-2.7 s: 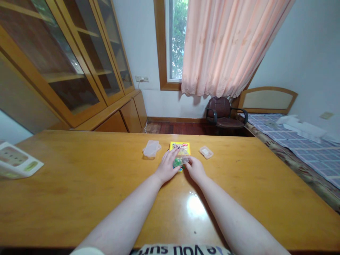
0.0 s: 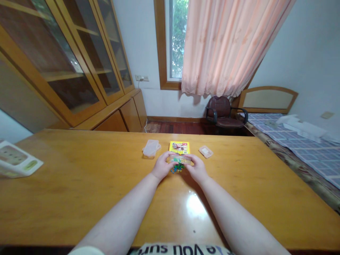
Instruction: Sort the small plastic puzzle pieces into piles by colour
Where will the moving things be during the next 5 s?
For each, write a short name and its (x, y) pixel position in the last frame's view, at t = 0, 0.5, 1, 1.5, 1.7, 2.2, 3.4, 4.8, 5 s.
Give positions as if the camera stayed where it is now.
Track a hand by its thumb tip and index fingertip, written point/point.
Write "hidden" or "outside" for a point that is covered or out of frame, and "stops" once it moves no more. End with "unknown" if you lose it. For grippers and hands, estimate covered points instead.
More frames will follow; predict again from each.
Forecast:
clear plastic tub: (179, 159) (179, 160) (150, 143) stops
left hand: (178, 162)/(176, 155) (175, 161)/(177, 154) (155, 149)/(149, 143) (156, 151)/(150, 143) (159, 153)/(150, 143) (153, 150)/(144, 139) (148, 150)/(140, 138) (169, 153)/(169, 144) (167, 153)/(169, 146)
right hand: (185, 163)/(183, 157) (184, 164)/(182, 156) (185, 162)/(183, 154) (184, 161)/(182, 156) (184, 162)/(181, 156) (184, 162)/(181, 157) (184, 161)/(181, 157) (188, 156)/(190, 145) (188, 157)/(190, 145)

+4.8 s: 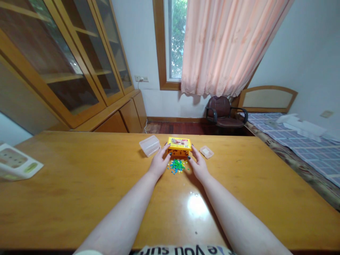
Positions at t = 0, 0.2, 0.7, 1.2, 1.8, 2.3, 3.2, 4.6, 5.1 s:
yellow puzzle box: (179, 145) (179, 145) (176, 147) (177, 153) (177, 151) (182, 161) (176, 159) (181, 148) (180, 147)
left hand: (169, 154)/(170, 145) (168, 154)/(170, 146) (168, 153)/(169, 151) (165, 152)/(167, 148) (162, 156)/(167, 154) (172, 166)/(174, 163) (162, 156)/(164, 155) (175, 160)/(177, 149) (177, 163)/(181, 161)
right hand: (189, 157)/(191, 146) (189, 157)/(191, 146) (191, 158)/(189, 149) (188, 160)/(187, 147) (187, 159)/(189, 150) (189, 158)/(190, 152) (189, 157)/(187, 153) (190, 153)/(191, 146) (191, 153)/(190, 146)

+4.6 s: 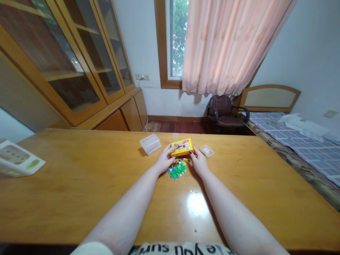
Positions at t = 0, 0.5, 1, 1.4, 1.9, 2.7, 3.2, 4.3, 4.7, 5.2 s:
yellow puzzle box: (182, 147) (181, 146) (178, 143) (172, 142) (175, 144) (176, 144) (178, 142) (176, 145) stops
pile of small coloured puzzle pieces: (177, 169) (177, 169) (177, 169) (177, 169) (178, 170) (181, 170) (179, 169) (184, 167) stops
left hand: (175, 158)/(177, 147) (177, 162)/(181, 160) (178, 160)/(179, 153) (176, 158)/(174, 149) (173, 158)/(173, 148) (178, 162)/(175, 154) (180, 150)/(179, 142) (185, 166)/(185, 163) (184, 164)/(182, 163) (179, 162)/(178, 162)
right hand: (190, 152)/(191, 145) (191, 152)/(190, 144) (188, 154)/(188, 145) (189, 153)/(188, 147) (181, 165)/(179, 155) (184, 160)/(182, 152) (189, 155)/(186, 151) (191, 153)/(185, 153) (191, 154)/(185, 154) (194, 153)/(188, 153)

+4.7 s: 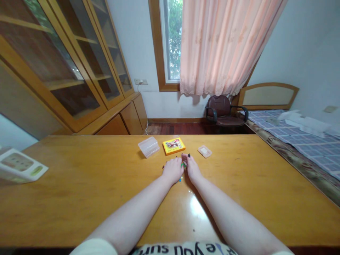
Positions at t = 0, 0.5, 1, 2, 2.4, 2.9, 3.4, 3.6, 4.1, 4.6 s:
pile of small coloured puzzle pieces: (183, 168) (181, 170) (179, 169) (182, 169) (182, 170) (180, 172) (173, 170) stops
left hand: (182, 165)/(180, 164) (178, 163)/(176, 164) (179, 177)/(176, 162) (184, 171)/(185, 164) (181, 167)/(181, 166) (179, 164)/(177, 166) (184, 172)/(186, 170) (185, 173)/(182, 173) (204, 234)/(215, 220) (182, 191)/(184, 173)
right hand: (188, 155)/(183, 155) (191, 154)/(186, 154) (188, 156)/(182, 153) (191, 152)/(184, 153) (189, 153)/(183, 155) (190, 152)/(185, 154) (203, 147)/(197, 148) (210, 147)/(203, 146) (211, 147)/(203, 146) (199, 147)/(192, 150)

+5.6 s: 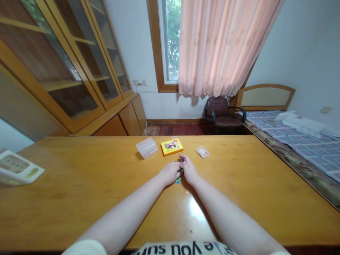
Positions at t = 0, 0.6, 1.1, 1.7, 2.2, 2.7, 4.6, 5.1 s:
clear plastic tub: (147, 147) (147, 147) (148, 147) (153, 144) (170, 138) hidden hidden (172, 139)
clear plastic lid: (149, 152) (149, 152) (150, 152) (155, 149) (171, 143) hidden hidden (172, 145)
left hand: (183, 172)/(186, 170) (146, 156)/(131, 141) (149, 158)/(144, 149) (154, 155)/(150, 145) (169, 149)/(166, 140) unknown
right hand: (182, 159)/(180, 156) (186, 156)/(184, 154) (187, 156)/(184, 154) (187, 156)/(184, 154) (186, 155)/(184, 154) (187, 155)/(184, 155) (188, 155)/(184, 155) (192, 155)/(189, 151)

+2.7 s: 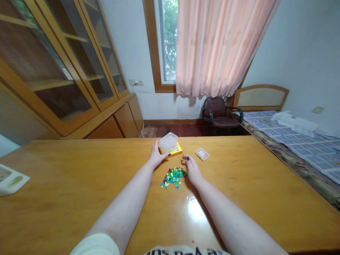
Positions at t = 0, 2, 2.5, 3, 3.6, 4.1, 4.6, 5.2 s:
small clear plastic case: (202, 154) (202, 154) (202, 154) (201, 153) (180, 158) (170, 135) stops
right hand: (187, 158)/(183, 158) (187, 158)/(183, 158) (191, 158)/(189, 154) (200, 159)/(206, 152) (185, 161)/(185, 152) (185, 160)/(185, 153) (185, 160)/(185, 153) (188, 158)/(188, 154)

